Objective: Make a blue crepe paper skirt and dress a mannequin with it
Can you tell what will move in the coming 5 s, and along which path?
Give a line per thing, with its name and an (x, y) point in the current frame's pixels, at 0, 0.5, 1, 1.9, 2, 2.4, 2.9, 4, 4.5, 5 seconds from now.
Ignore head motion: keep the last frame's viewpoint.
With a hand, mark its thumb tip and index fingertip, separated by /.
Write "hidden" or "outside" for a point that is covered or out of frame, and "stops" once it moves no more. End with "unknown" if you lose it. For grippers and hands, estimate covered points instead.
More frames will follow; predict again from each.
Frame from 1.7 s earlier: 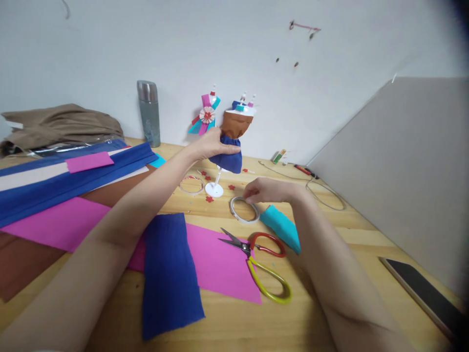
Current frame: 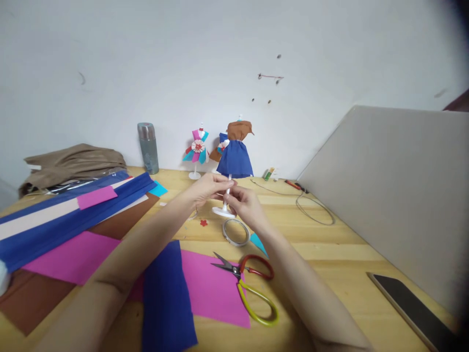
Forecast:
small mannequin with brown top and blue crepe skirt: (236, 156) (221, 144) (249, 161) (260, 166) (258, 166) (251, 161) (251, 161) (229, 167) (230, 169) (222, 162)
left hand: (238, 184)/(234, 189) (224, 169)/(225, 175) (248, 190)/(243, 194) (254, 190)/(246, 200) (253, 188)/(245, 199) (248, 186)/(242, 193) (247, 186)/(241, 193) (233, 185)/(229, 190) (229, 188)/(230, 195) (222, 182)/(224, 189)
right hand: (222, 195)/(226, 202) (233, 189)/(230, 187) (246, 182)/(251, 170) (256, 185)/(254, 185) (253, 186)/(250, 187) (246, 188)/(254, 182) (250, 186)/(249, 191) (265, 175)/(261, 179) (251, 180)/(248, 178) (237, 193)/(238, 192)

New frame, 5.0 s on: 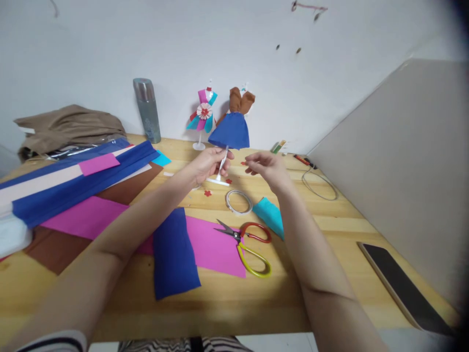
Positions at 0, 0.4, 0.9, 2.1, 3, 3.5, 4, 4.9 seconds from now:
small mannequin with brown top and blue crepe skirt: (232, 129) (210, 151) (220, 174) (231, 186) (234, 191) (234, 193) (235, 196) (237, 199)
scissors with red and yellow handles: (243, 239) (243, 239) (243, 243) (266, 226) (270, 232) (273, 234) stops
left hand: (229, 153)/(232, 160) (213, 174)/(215, 180) (222, 199)/(220, 209) (229, 212)/(225, 222) (230, 218)/(226, 227) (231, 220)/(227, 228) (233, 221)/(227, 231) (235, 225)/(229, 235)
right hand: (245, 165)/(245, 164) (249, 231)/(245, 233) (257, 250)/(237, 231) (282, 239)/(256, 236) (271, 246)/(260, 241) (271, 250)/(265, 244) (270, 253)/(264, 246) (275, 254)/(273, 253)

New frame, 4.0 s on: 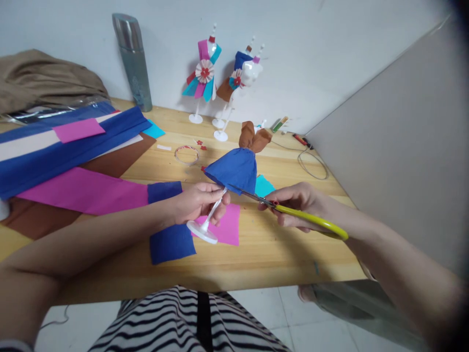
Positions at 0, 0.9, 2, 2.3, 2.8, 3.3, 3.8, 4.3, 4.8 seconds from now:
scissors with red and yellow handles: (276, 206) (274, 207) (273, 209) (273, 210) (274, 211) (274, 212) (278, 215) (276, 224) (272, 210)
left hand: (232, 193)/(225, 203) (233, 197)/(226, 207) (235, 198)/(228, 209) (235, 198)/(228, 209) (234, 202)/(227, 210) (234, 203)/(227, 210) (234, 199)/(228, 208) (232, 197)/(224, 203) (235, 202)/(228, 208)
right hand: (270, 221)/(260, 217) (274, 223)/(269, 223) (266, 223)/(270, 224) (266, 229)/(267, 223) (267, 234)/(268, 225) (270, 228)/(267, 225) (275, 233)/(271, 228) (264, 244)/(270, 232) (265, 233)/(268, 224)

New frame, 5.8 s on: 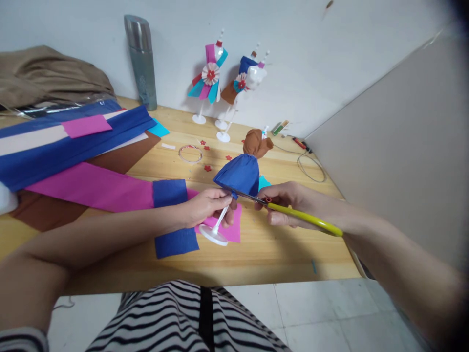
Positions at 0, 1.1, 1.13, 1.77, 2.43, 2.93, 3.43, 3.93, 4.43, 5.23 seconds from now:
small mannequin with brown top and blue crepe skirt: (240, 172) (220, 135) (220, 134) (227, 137) (217, 128) (216, 130) (217, 132) (218, 130) (233, 140) (220, 130)
scissors with red and yellow handles: (269, 204) (281, 206) (282, 205) (289, 185) (250, 160) (247, 160) (245, 160) (243, 190) (245, 195) (253, 192)
small blue crepe paper scrap: hidden (253, 201) (249, 200) (244, 213) stops
left hand: (240, 199)/(232, 209) (223, 164)/(219, 172) (222, 163)/(218, 171) (226, 167)/(223, 176) (220, 159)/(219, 173) (220, 159)/(219, 172) (221, 160)/(218, 174) (219, 159)/(217, 167) (217, 166)/(216, 167) (221, 158)/(217, 164)
right hand: (258, 225)/(269, 221) (284, 217)/(280, 210) (283, 212)/(280, 206) (261, 193)/(271, 187) (227, 159)/(241, 154) (224, 160)/(237, 154) (223, 159)/(235, 156) (231, 204)/(228, 197) (234, 207)/(232, 202) (247, 200)/(237, 199)

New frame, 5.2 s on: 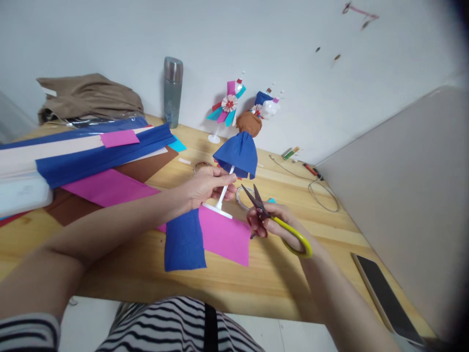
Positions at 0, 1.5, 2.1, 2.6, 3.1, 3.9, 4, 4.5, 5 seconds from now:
small mannequin with brown top and blue crepe skirt: (238, 153) (249, 155) (251, 161) (252, 163) (252, 165) (253, 168) stops
scissors with red and yellow handles: (266, 214) (277, 204) (279, 203) (280, 205) (281, 207) (285, 213) (285, 215) (284, 209) (282, 207)
left hand: (237, 177)/(233, 183) (245, 185)/(238, 189) (245, 189)/(240, 194) (242, 188)/(238, 195) (244, 190)/(238, 197) (244, 195)/(239, 200) stops
right hand: (260, 221)/(249, 219) (270, 212)/(263, 214) (268, 210)/(263, 212) (264, 217)/(268, 215) (266, 220)/(269, 217) (272, 228)/(273, 222) (270, 231)/(274, 226) (272, 225)/(270, 221) (271, 222)/(267, 219)

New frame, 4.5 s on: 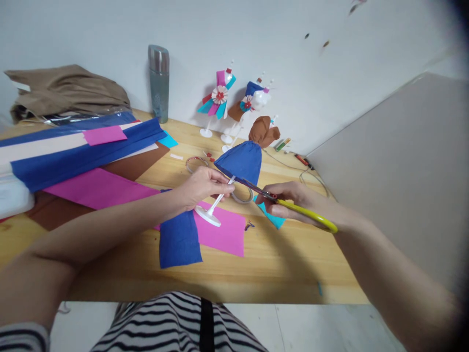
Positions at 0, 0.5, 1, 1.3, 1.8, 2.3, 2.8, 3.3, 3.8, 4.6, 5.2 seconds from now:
scissors with red and yellow handles: (276, 199) (274, 198) (272, 196) (271, 195) (272, 196) (271, 196) (270, 204) (272, 200) (268, 195) (265, 194) (266, 198)
right hand: (265, 216)/(263, 212) (264, 213)/(260, 210) (260, 211)/(259, 209) (258, 207)/(268, 210) (261, 213)/(265, 211) (260, 213)/(266, 213) (258, 221)/(261, 216) (262, 217)/(260, 214) (257, 211)/(261, 210) (253, 209)/(263, 209) (256, 217)/(259, 212)

